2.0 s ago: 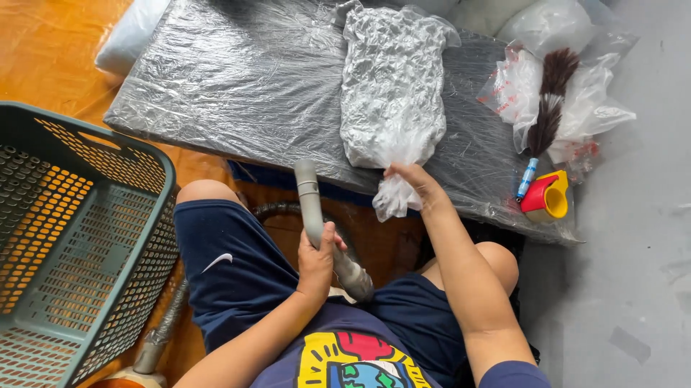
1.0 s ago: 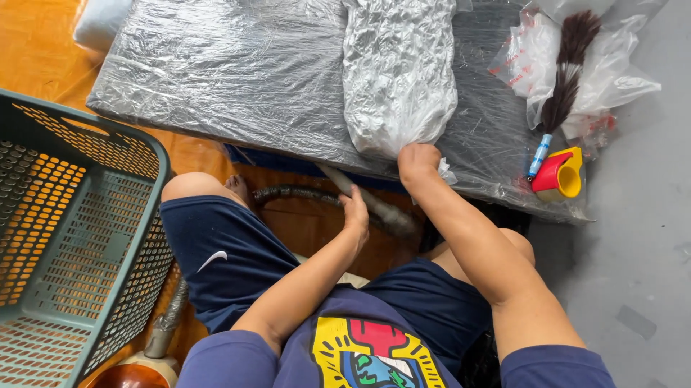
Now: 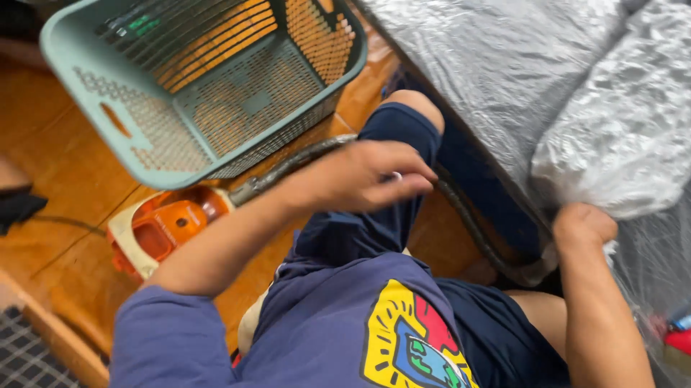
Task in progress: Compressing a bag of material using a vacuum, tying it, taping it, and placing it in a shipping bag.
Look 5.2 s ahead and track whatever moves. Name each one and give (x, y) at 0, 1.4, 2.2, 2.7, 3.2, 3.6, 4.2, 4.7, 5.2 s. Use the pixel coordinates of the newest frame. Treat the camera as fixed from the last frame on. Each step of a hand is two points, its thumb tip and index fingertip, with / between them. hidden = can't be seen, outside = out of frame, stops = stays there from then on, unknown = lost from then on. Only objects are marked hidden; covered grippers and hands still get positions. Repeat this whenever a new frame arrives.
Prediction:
clear plastic bag of white stuffing: (621, 124) (645, 113) (630, 124) (639, 124) outside (664, 113) (642, 121) outside (674, 118)
left hand: (425, 188)/(433, 182) (153, 275)/(130, 276) (588, 127)/(544, 120) (612, 128)/(561, 109) outside (592, 218)/(634, 201) (580, 135)/(528, 121) outside/(673, 75) (596, 212)/(646, 174)
right hand: (573, 221)/(575, 221) (570, 218)/(571, 215) (550, 215)/(540, 221) (552, 221)/(540, 226) (577, 174)/(570, 183) (529, 196)/(530, 207) (532, 211)/(529, 217) (581, 190)/(588, 198) (554, 190)/(545, 196)

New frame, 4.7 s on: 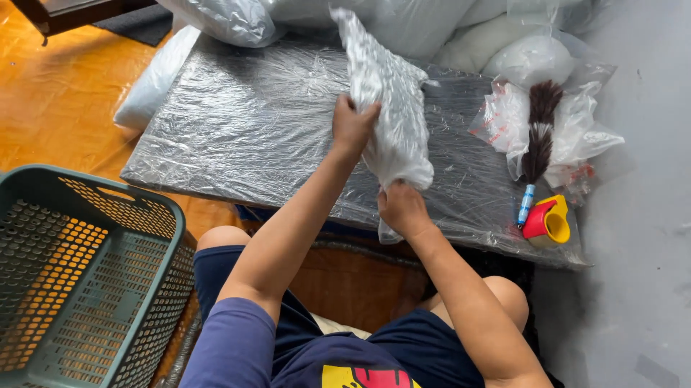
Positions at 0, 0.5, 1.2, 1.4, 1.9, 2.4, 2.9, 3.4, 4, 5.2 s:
clear plastic bag of white stuffing: (391, 108) (382, 124) (379, 139) (380, 136) (386, 136) (383, 137) (386, 139) (383, 138) (387, 140) (394, 141)
strip of clear tape: (689, 223) (689, 223) (689, 223) (689, 223) (689, 223) (689, 223) (689, 223) (689, 223) (689, 223) outside
left hand: (383, 104)/(359, 105) (401, 200)/(405, 158) (367, 211)/(360, 215) (371, 207)/(365, 216) (382, 219)/(368, 218) (385, 220)/(382, 223) (378, 223)/(373, 227) (373, 229)/(375, 233) (372, 227)/(374, 228) (372, 228)/(378, 232)
right hand: (382, 193)/(392, 194) (367, 207)/(366, 214) (368, 223)/(379, 230) (372, 223)/(380, 230) (382, 234)/(380, 238) (366, 242)/(376, 233) (378, 239)/(383, 238) (377, 252)/(379, 233) (450, 268)/(446, 259) outside

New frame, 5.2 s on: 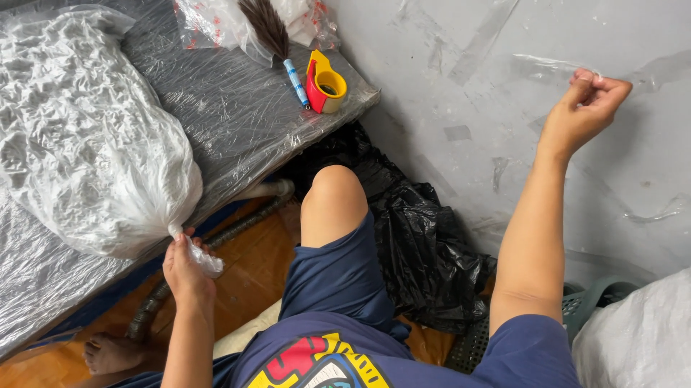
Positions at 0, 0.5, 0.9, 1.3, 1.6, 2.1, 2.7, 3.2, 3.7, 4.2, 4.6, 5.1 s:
clear plastic bag of white stuffing: (92, 135) (91, 156) (117, 168) (128, 167) (117, 175) (119, 174) (122, 171) (132, 172) (140, 167) (123, 170) (134, 162) (123, 158)
strip of clear tape: (561, 69) (424, 84) (248, 178) (208, 196) (210, 204) (216, 206) (194, 223) (207, 224) (206, 223) (199, 242) (186, 261) (179, 286)
left hand: (180, 234)/(191, 231) (184, 232)/(199, 231) (190, 227)/(207, 221) (223, 234)/(210, 222) (177, 229)/(198, 224) (175, 229)/(199, 227) (177, 225)/(199, 228) (182, 224)/(201, 227) (194, 226)/(219, 227) (190, 228)/(213, 226) (200, 229)/(214, 234) (201, 229)/(212, 233)
right hand: (589, 85)/(593, 86) (476, 82)/(486, 85) (285, 143)/(295, 141) (245, 168)/(252, 167) (252, 171)/(259, 170) (264, 170)/(271, 168) (200, 216)/(207, 209) (223, 213)/(226, 213) (215, 228)/(208, 225) (202, 243)/(206, 241) (224, 232)/(235, 224) (192, 262)/(186, 248)

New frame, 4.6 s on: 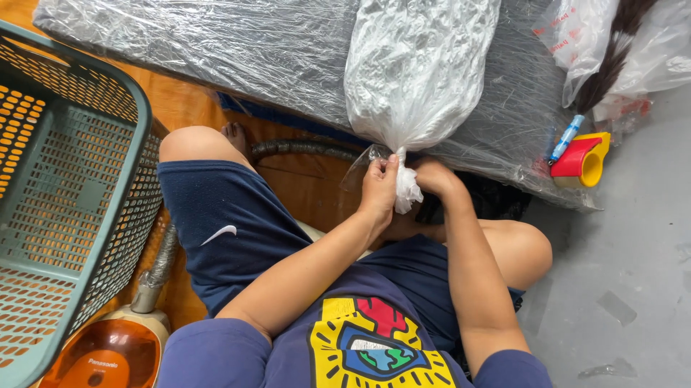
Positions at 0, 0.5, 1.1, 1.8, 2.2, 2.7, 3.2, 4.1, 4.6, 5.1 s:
strip of clear tape: (365, 165) (355, 178) (410, 165) (410, 162) (410, 166) (401, 162) (381, 165) (403, 165) (417, 165) (423, 166)
left hand: (391, 154)/(390, 166) (395, 157)/(394, 166) (398, 161)/(397, 164) (396, 162)/(394, 160) (397, 166)/(398, 166) (401, 167)/(404, 173) (403, 170)/(400, 166) (403, 182)/(399, 173) (399, 172)/(399, 165) (399, 168)/(401, 165)
right hand: (395, 172)/(399, 173) (370, 170)/(375, 157) (413, 149)/(396, 153) (417, 169)/(420, 167) (417, 171)/(413, 171) (383, 157)/(378, 155) (412, 148)/(416, 154) (377, 162)/(381, 152) (424, 170)/(430, 169) (437, 165)/(435, 158)

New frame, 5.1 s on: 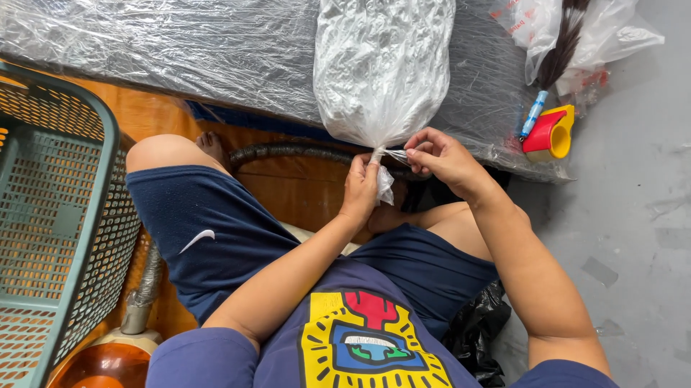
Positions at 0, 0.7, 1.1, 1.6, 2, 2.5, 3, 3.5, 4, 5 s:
left hand: (374, 160)/(376, 157) (381, 150)/(384, 152) (380, 151)/(383, 156) (379, 152)/(382, 157) (381, 152)/(384, 156) (394, 157)/(388, 160) (390, 154)/(385, 158) (388, 154)/(385, 160) (393, 153)/(391, 155) (396, 154)/(388, 155)
right hand: (409, 152)/(407, 147) (403, 179)/(405, 152) (412, 167)/(415, 145) (401, 164)/(398, 148) (403, 155)/(401, 155) (411, 154)/(406, 153) (411, 155)/(404, 151) (410, 153)/(410, 145) (412, 156)/(425, 157) (397, 164)/(401, 156)

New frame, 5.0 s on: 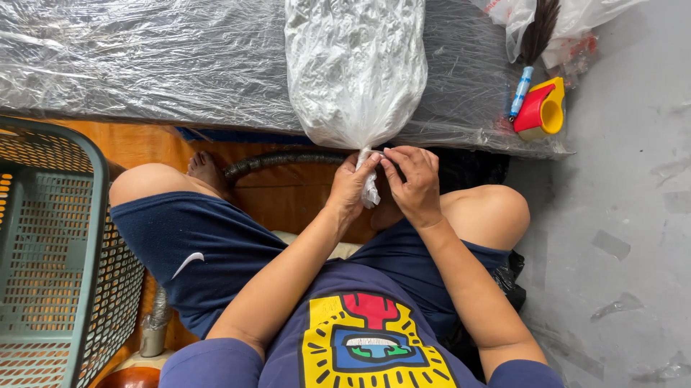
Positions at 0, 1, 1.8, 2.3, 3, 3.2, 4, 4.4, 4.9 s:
clear plastic bag of white stuffing: (355, 69) (357, 61) (360, 61) (357, 62) (357, 56) (357, 50) (366, 23) (373, 19) (386, 3)
left hand: (380, 150)/(374, 152) (372, 149)/(376, 171) (359, 153)/(374, 165) (356, 152)/(370, 173) (369, 161)/(372, 157) (371, 165)/(372, 157) (367, 153)/(356, 152) (369, 134)/(358, 135) (396, 99)/(388, 92)
right hand: (381, 161)/(384, 152) (367, 159)/(367, 168) (359, 161)/(375, 165) (358, 152)/(359, 151) (344, 172)/(342, 161) (346, 169)/(348, 162) (369, 152)/(370, 117) (376, 126)/(381, 105) (387, 100)/(403, 88)

